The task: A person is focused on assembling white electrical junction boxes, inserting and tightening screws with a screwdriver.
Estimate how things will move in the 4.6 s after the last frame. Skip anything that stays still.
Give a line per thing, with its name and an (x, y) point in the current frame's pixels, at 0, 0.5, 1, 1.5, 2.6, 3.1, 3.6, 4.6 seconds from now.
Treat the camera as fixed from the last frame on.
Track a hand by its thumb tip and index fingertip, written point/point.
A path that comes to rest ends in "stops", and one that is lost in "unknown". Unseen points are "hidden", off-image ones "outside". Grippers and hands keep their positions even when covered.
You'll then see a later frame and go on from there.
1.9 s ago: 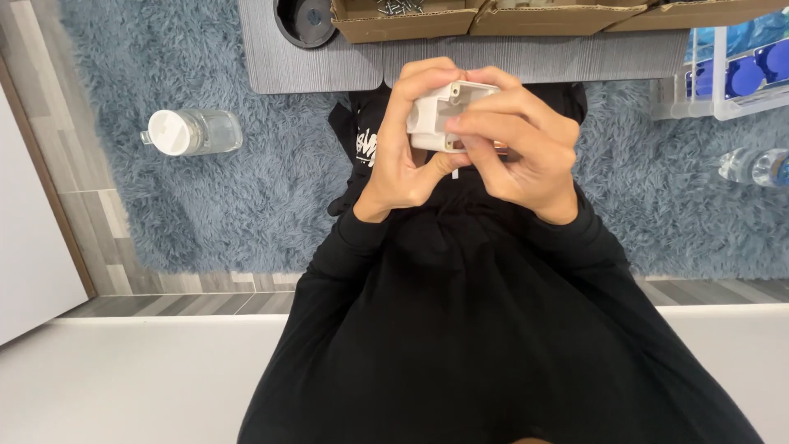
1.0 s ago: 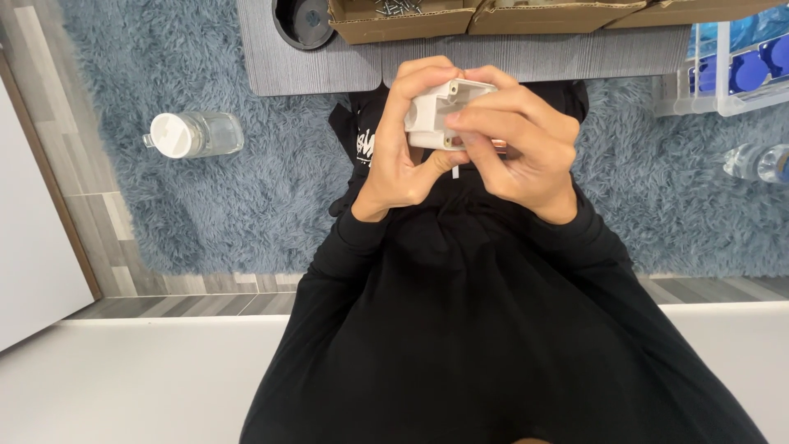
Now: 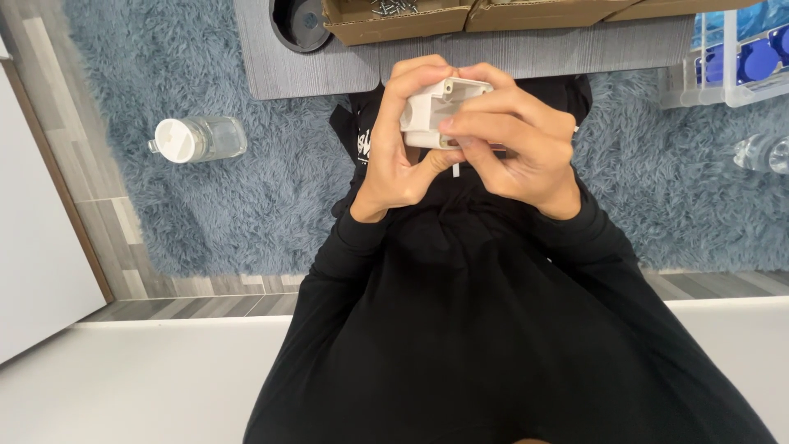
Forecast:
white open junction box housing: (439, 113) (441, 113) (439, 110) (439, 111) (443, 116) (451, 133) stops
left hand: (462, 151)/(446, 73) (460, 148)/(448, 74) (462, 146)/(443, 72) (462, 146)/(444, 72) (459, 157)/(446, 75) (471, 175)/(448, 102) (482, 168)/(459, 100) (481, 164)/(457, 101)
right hand: (456, 122)/(448, 123) (455, 122)/(448, 123) (453, 115)/(445, 119) (457, 116)/(448, 117) (470, 112)/(460, 108) (486, 104)/(484, 105) (470, 104)/(470, 101) (473, 96)/(468, 92)

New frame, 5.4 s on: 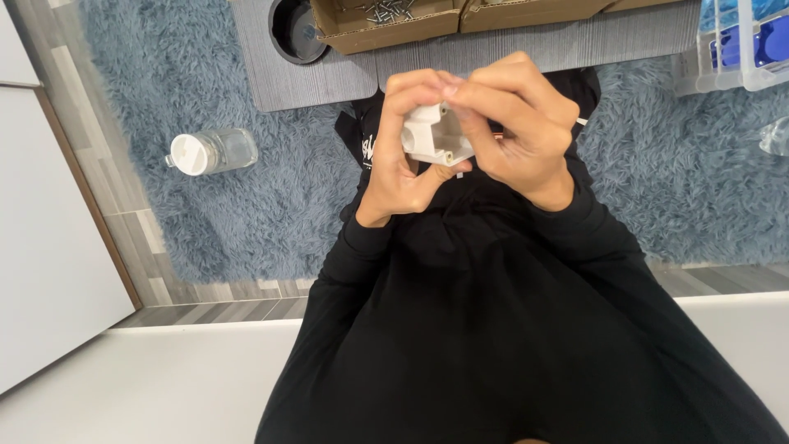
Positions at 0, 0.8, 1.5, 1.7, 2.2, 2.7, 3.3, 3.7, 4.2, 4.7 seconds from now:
white open junction box housing: (438, 132) (432, 136) (426, 143) (423, 139) (431, 146) (427, 144) (433, 146) (435, 145) stops
left hand: (468, 161)/(440, 99) (439, 180)/(425, 104) (446, 180)/(426, 109) (452, 172)/(425, 107) (460, 180)/(432, 117) (457, 179)/(428, 116) (465, 178)/(432, 118) (469, 176)/(436, 116) (467, 176)/(425, 123) (467, 180)/(416, 129)
right hand: (457, 91)/(451, 91) (485, 100)/(483, 92) (451, 107)/(445, 107) (442, 113)/(433, 118) (457, 111)/(456, 114) (444, 113)/(439, 124) (457, 106)/(455, 107) (461, 105)/(459, 106) (512, 89)/(506, 84) (507, 91)/(508, 78)

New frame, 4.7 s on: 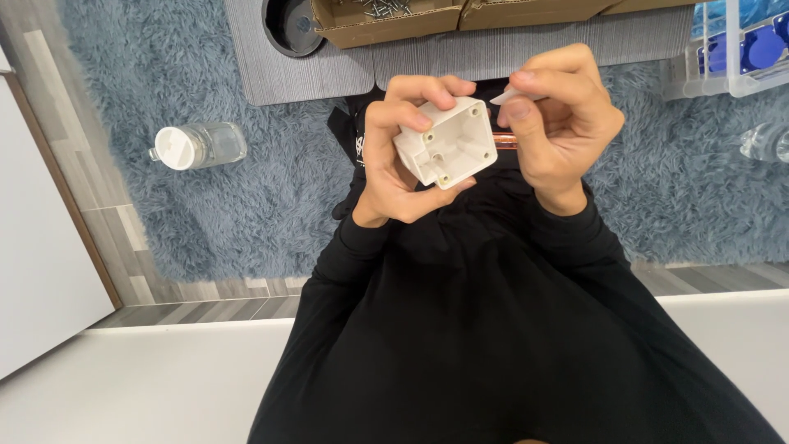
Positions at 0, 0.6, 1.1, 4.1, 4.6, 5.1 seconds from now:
white open junction box housing: (446, 143) (435, 137) (424, 106) hidden hidden hidden
small white scraper blade: (508, 96) (508, 100) (490, 61) (499, 75) stops
left hand: (472, 181)/(424, 128) (462, 174)/(414, 117) (402, 110)/(415, 54) (483, 166)/(483, 151) stops
right hand: (515, 91)/(517, 78) (503, 101)/(511, 83) (503, 60)/(496, 57) unknown

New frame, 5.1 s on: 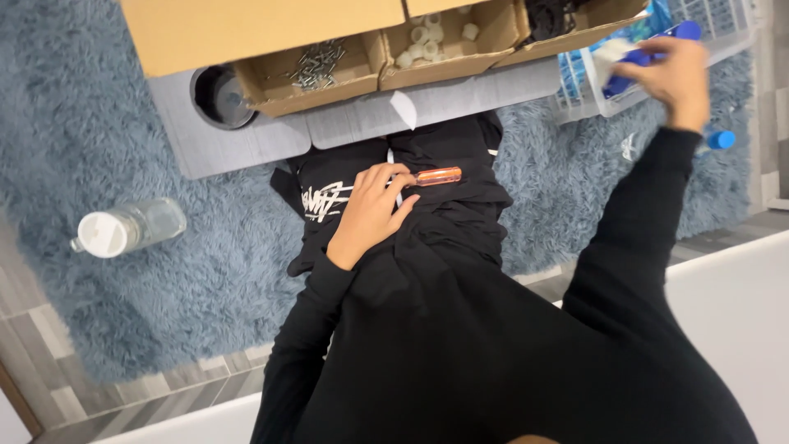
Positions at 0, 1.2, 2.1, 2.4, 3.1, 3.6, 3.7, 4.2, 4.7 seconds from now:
white junction box with blue socket cover: (620, 67) (364, 142) (366, 147) stops
small white plastic cap nut: hidden hidden hidden hidden hidden hidden hidden (349, 121) (355, 105)
left hand: (416, 197)/(413, 183) (364, 135)/(367, 118) (368, 138)/(377, 124) (375, 132)/(370, 116) (384, 133)/(367, 116) (372, 132)/(372, 122) (384, 133)/(366, 118) (352, 124)/(363, 107) (363, 112)/(362, 108)
right hand: (614, 68)/(636, 49) (384, 144)/(374, 113) (383, 146)/(379, 112) (381, 147)/(379, 113) (382, 148)/(379, 113) (381, 148)/(378, 113) (381, 147)/(379, 113) (381, 148)/(382, 106) (436, 175)/(438, 161)

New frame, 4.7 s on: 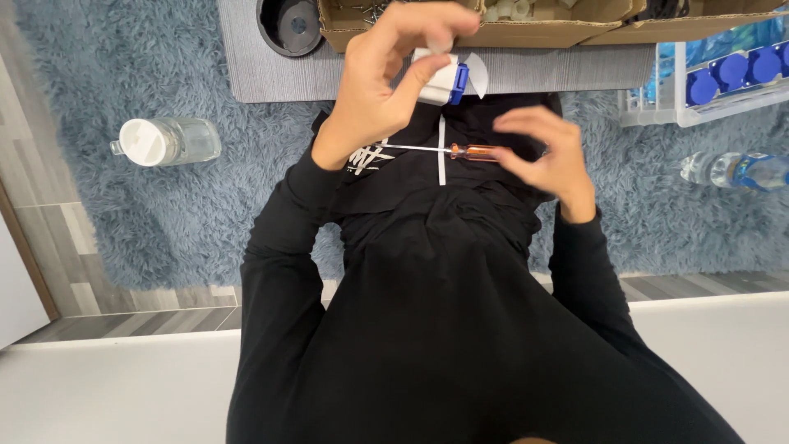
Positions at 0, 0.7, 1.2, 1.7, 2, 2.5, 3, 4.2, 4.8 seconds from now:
orange-handled screwdriver: (455, 150) (488, 145) (583, 113) (567, 108) (567, 110) (566, 108) (561, 113) stops
left hand: (446, 52)/(447, 47) (516, 7)/outside (456, 100)/(452, 72) (459, 97)/(453, 63) (458, 96)/(452, 63) (458, 95)/(453, 62) (452, 97)/(451, 57) (447, 97)/(445, 57) (447, 97)/(444, 57)
right hand: (490, 147)/(495, 131) (508, 153)/(514, 138) (634, 117)/(632, 107) (617, 106)/(613, 102) (621, 100)/(606, 103) (602, 118)/(609, 107) (603, 100)/(586, 110) (604, 93)/(588, 95) (604, 89)/(588, 99)

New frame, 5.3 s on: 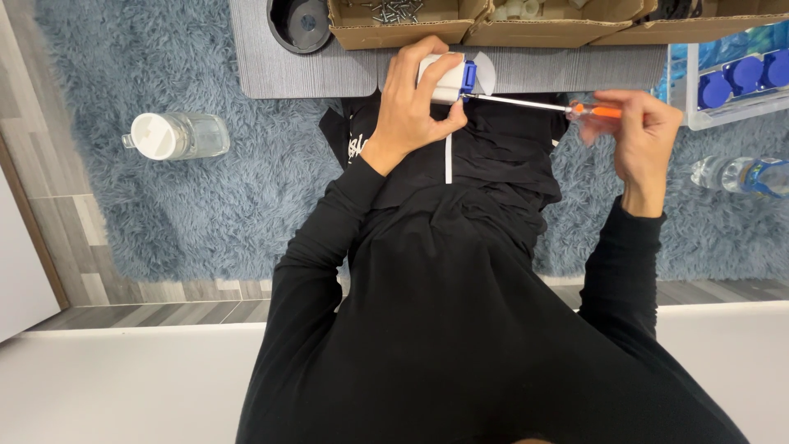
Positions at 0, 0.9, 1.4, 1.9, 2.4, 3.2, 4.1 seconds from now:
orange-handled screwdriver: (572, 110) (574, 103) (577, 106) (576, 108) (581, 103) (598, 101) (589, 100)
left hand: (459, 95)/(456, 57) (456, 92)/(453, 53) (461, 89)/(455, 52) (461, 90)/(455, 49) (459, 92)/(458, 52) outside (448, 96)/(456, 73)
right hand: (614, 97)/(598, 99) (601, 116)/(613, 88) (604, 119)/(616, 106) (620, 98)/(606, 98) (610, 116)/(621, 106) (632, 114)/(642, 105) (650, 99)/(653, 94)

